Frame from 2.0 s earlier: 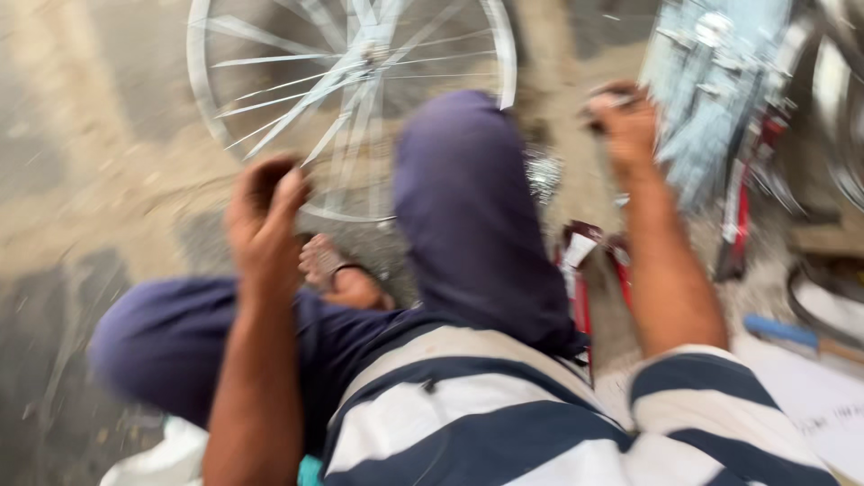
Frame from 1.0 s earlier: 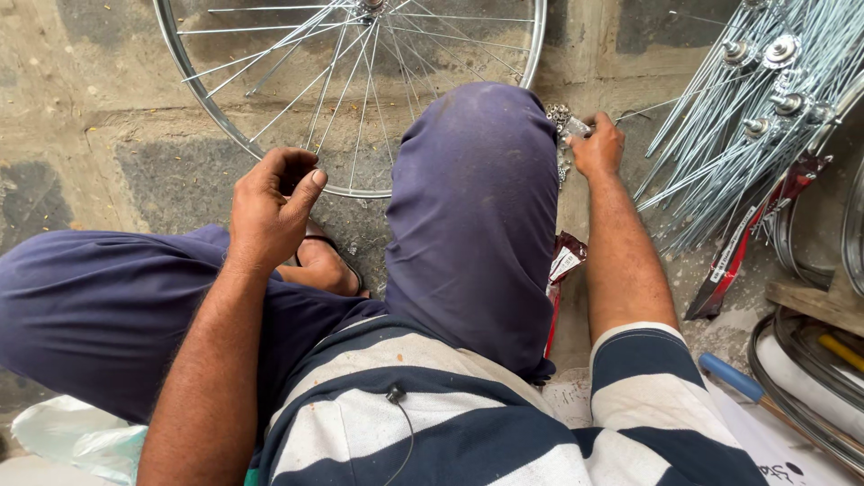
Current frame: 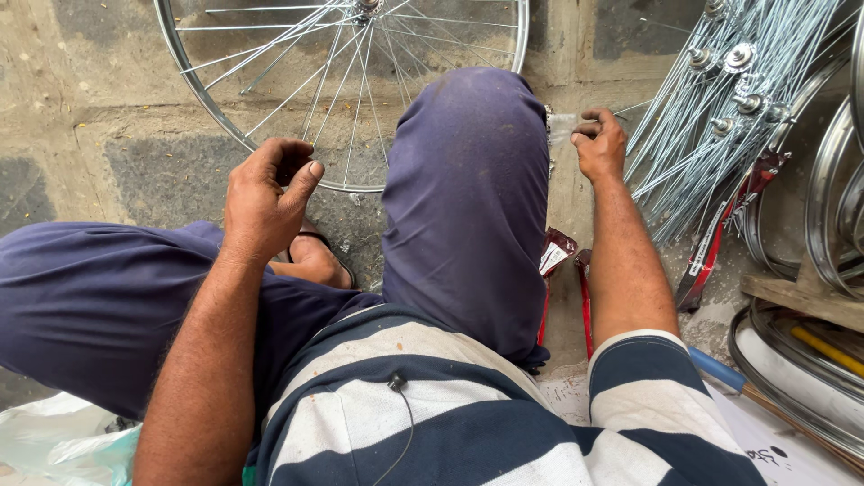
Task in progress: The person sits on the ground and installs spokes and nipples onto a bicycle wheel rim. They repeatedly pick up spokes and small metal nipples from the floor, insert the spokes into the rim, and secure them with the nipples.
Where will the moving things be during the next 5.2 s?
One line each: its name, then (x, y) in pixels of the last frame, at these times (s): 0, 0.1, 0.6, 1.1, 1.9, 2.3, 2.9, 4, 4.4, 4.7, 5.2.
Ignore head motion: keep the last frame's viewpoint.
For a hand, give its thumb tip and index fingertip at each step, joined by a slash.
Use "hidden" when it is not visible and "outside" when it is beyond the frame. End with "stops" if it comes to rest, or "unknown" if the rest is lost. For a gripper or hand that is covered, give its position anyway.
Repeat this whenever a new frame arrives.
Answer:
spoked bicycle wheel: (365, 4) (365, 4) (365, 4) (365, 4) (365, 4) (365, 4) (365, 4) (365, 4) (365, 4) outside outside
small clear plastic bag: (566, 127) (566, 129) (581, 118) (640, 97) stops
small metal spoke nipple: hidden hidden hidden hidden hidden hidden hidden (539, 145) (498, 152) (467, 160) (479, 143)
left hand: (319, 165)/(307, 150) (320, 166)/(308, 150) (324, 172)/(313, 155) (335, 175)/(325, 162) (362, 175)/(351, 163) (423, 172)/(412, 164) (389, 153)/(383, 147) (366, 138)/(361, 134) (354, 110)/(348, 103) (368, 93)/(324, 48) (299, 37)/(289, 30)
right hand: (575, 137)/(586, 115) (575, 137)/(585, 117) (584, 132)/(593, 112) (555, 135)/(559, 132) (546, 133)/(552, 135) (554, 133)/(558, 127) (552, 149)/(551, 144) (543, 138)/(545, 137) (506, 144)/(504, 138) (472, 161)/(467, 153) (482, 146)/(479, 136)

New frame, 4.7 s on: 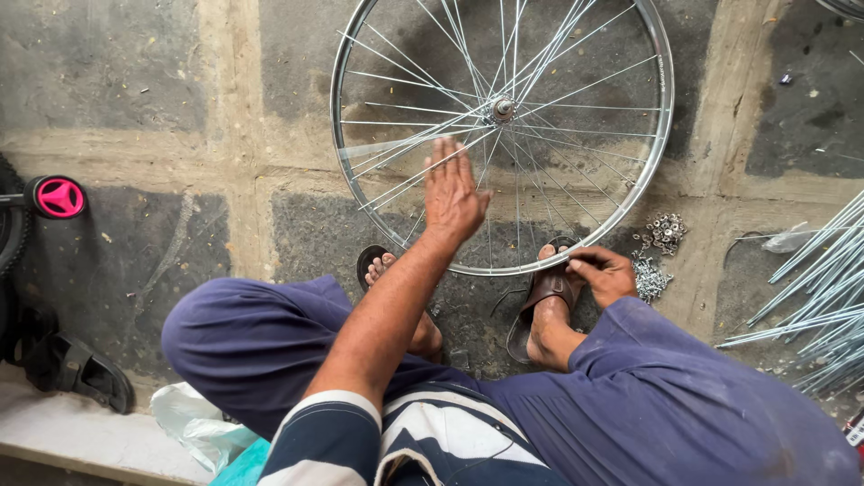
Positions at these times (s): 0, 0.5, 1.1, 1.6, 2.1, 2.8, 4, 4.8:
spoked bicycle wheel: (501, 111) (494, 106) (494, 112) (497, 108) (485, 109) (478, 133) stops
small metal spoke nipple: (570, 259) (586, 245) (618, 234) (624, 233) (614, 231) (578, 275) (556, 276) hidden
left hand: (488, 187)/(457, 143) (437, 131)/(430, 120) (429, 128)/(429, 116) (429, 123)/(429, 125) (552, 220)/(558, 216) (543, 250)/(537, 246) (545, 261)/(540, 244) (537, 263)/(526, 242)
right hand: (575, 262)/(571, 252) (589, 249)/(587, 238) (620, 239)/(620, 228) (627, 238)/(628, 227) (615, 237)/(617, 226) (578, 274)/(585, 265) (553, 275)/(563, 266) (629, 254)/(621, 249)

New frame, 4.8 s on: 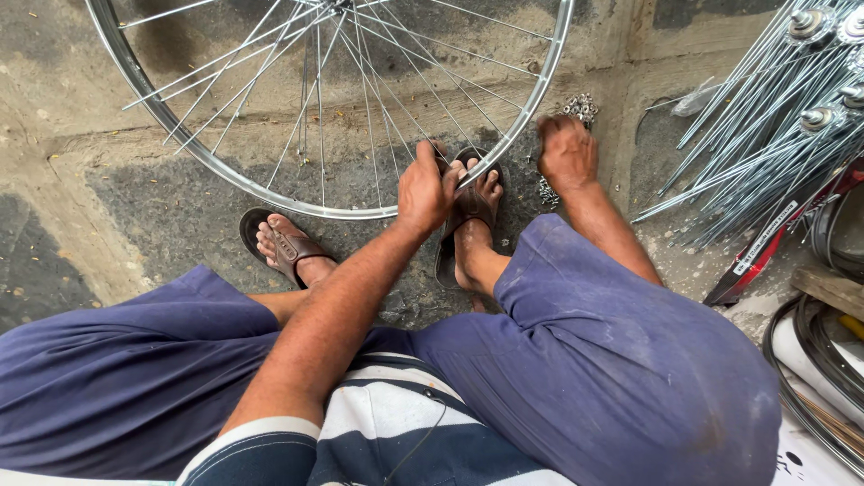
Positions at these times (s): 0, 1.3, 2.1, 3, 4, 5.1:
spoked bicycle wheel: (337, 8) (340, 6) (340, 4) (343, 14) (347, 30) (346, 6)
small metal spoke nipple: hidden (530, 154) (518, 157) (520, 149) (539, 136) (488, 181)
left hand: (456, 171)/(438, 150) (471, 166)/(446, 146) (468, 166)/(451, 144) (479, 160)/(455, 136) (471, 158)/(458, 149) (474, 166)/(460, 146)
right hand: (551, 135)/(542, 131) (544, 153)/(541, 147) (527, 158)/(528, 148) (526, 149)/(525, 138) (533, 139)/(541, 133) (481, 177)/(496, 168)

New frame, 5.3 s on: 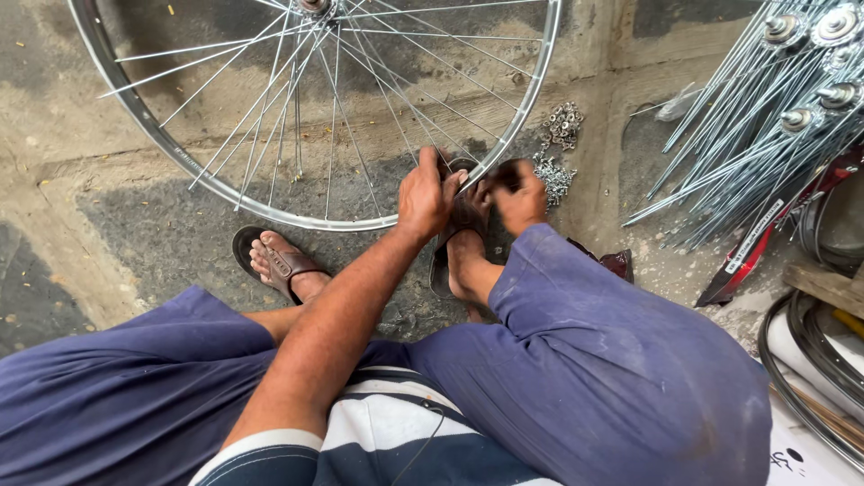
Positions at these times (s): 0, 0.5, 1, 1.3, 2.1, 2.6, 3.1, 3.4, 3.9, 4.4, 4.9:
spoked bicycle wheel: (315, 9) (318, 17) (326, 20) (316, 20) (314, 13) outside (311, 16) (308, 14) (304, 4) (288, 9) (299, 25)
small metal spoke nipple: hidden hidden hidden (538, 151) (537, 163) (513, 150) (518, 140) (516, 139) (512, 141) (505, 147) (504, 152)
left hand: (459, 175)/(442, 158) (460, 176)/(441, 161) (461, 175)/(443, 156) (459, 175)/(444, 155) (471, 168)/(453, 151) (472, 152)/(451, 135) (298, 93)/(302, 78) (334, 88)/(331, 95) (359, 84)/(360, 89) (340, 114)/(332, 103) (364, 158)/(338, 108)
right hand: (494, 179)/(501, 170) (542, 143)/(543, 136) (562, 142)/(564, 137) (539, 151)/(547, 153) (549, 160)/(548, 154) (520, 154)/(523, 144) (524, 139)/(531, 129) (520, 138)/(525, 129) (515, 139)/(520, 130) (505, 150)/(507, 140) (503, 149)/(505, 140)

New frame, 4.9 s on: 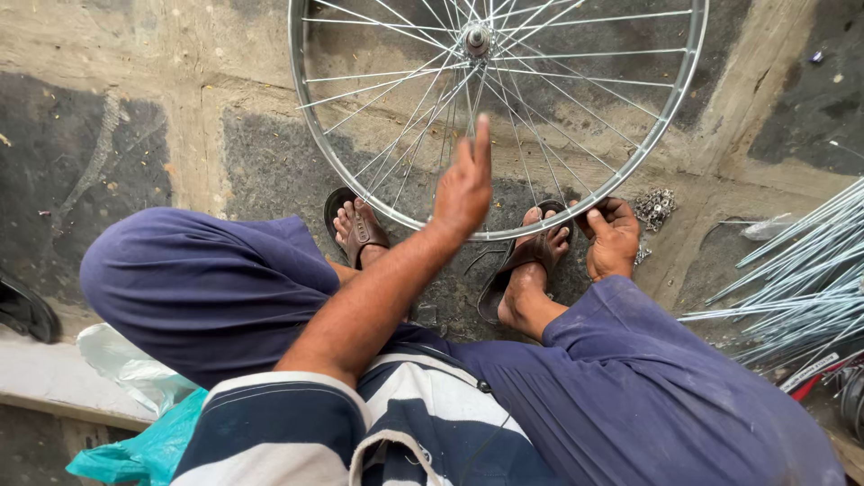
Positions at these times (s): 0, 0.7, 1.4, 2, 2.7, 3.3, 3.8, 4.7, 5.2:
spoked bicycle wheel: (475, 42) (465, 63) (466, 66) (459, 43) (460, 41) (461, 43) (457, 44) (467, 44) (468, 49)
small metal spoke nipple: (591, 212) (553, 228) (551, 226) (542, 231) hidden hidden hidden hidden hidden
small metal spoke nipple: hidden hidden hidden hidden hidden hidden (606, 235) (598, 216) (586, 209)
left hand: (475, 166)/(478, 116) (537, 200)/(527, 192) (538, 200)/(529, 194) (536, 214)/(533, 214) (535, 212)/(531, 211) (537, 210)/(533, 209) (538, 212)/(536, 210) (541, 212)/(537, 212) (511, 201)/(502, 170)
right hand: (592, 209)/(596, 202) (555, 226)/(563, 221) (548, 222)/(566, 227) (537, 229)/(551, 225) (612, 234)/(618, 230) (626, 229)/(634, 229) (610, 235)/(615, 239) (607, 225)/(610, 214) (587, 209)/(594, 203)

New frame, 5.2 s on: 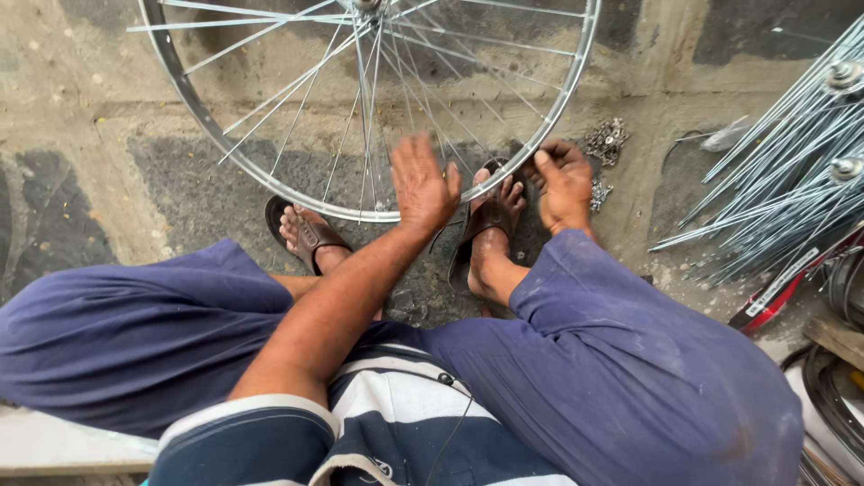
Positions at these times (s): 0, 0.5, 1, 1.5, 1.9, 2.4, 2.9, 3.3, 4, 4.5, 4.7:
spoked bicycle wheel: (369, 8) (371, 24) (370, 28) (374, 13) (364, 1) outside outside outside (384, 6) stops
small metal spoke nipple: (539, 154) (507, 190) (505, 187) (507, 192) hidden hidden hidden hidden hidden hidden hidden
small metal spoke nipple: hidden hidden hidden hidden hidden hidden hidden hidden (593, 158) (525, 172) (521, 169)
left hand: (458, 166)/(440, 136) (491, 164)/(479, 156) (490, 162)/(480, 155) (497, 170)/(487, 154) (497, 173)/(479, 156) (494, 175)/(478, 156) (494, 177)/(477, 159) (495, 180)/(473, 149) (549, 176)/(551, 151) (515, 166)/(515, 157) (518, 164)/(518, 155)
right hand: (540, 154)/(545, 146) (505, 190)/(520, 184) (502, 186)/(523, 192) (501, 185)/(518, 182) (573, 176)/(585, 174) (562, 181)/(571, 175) (607, 142)/(613, 141) (605, 133)/(602, 131) (597, 161)/(595, 158) (535, 175)/(533, 163) (528, 170)/(529, 160)

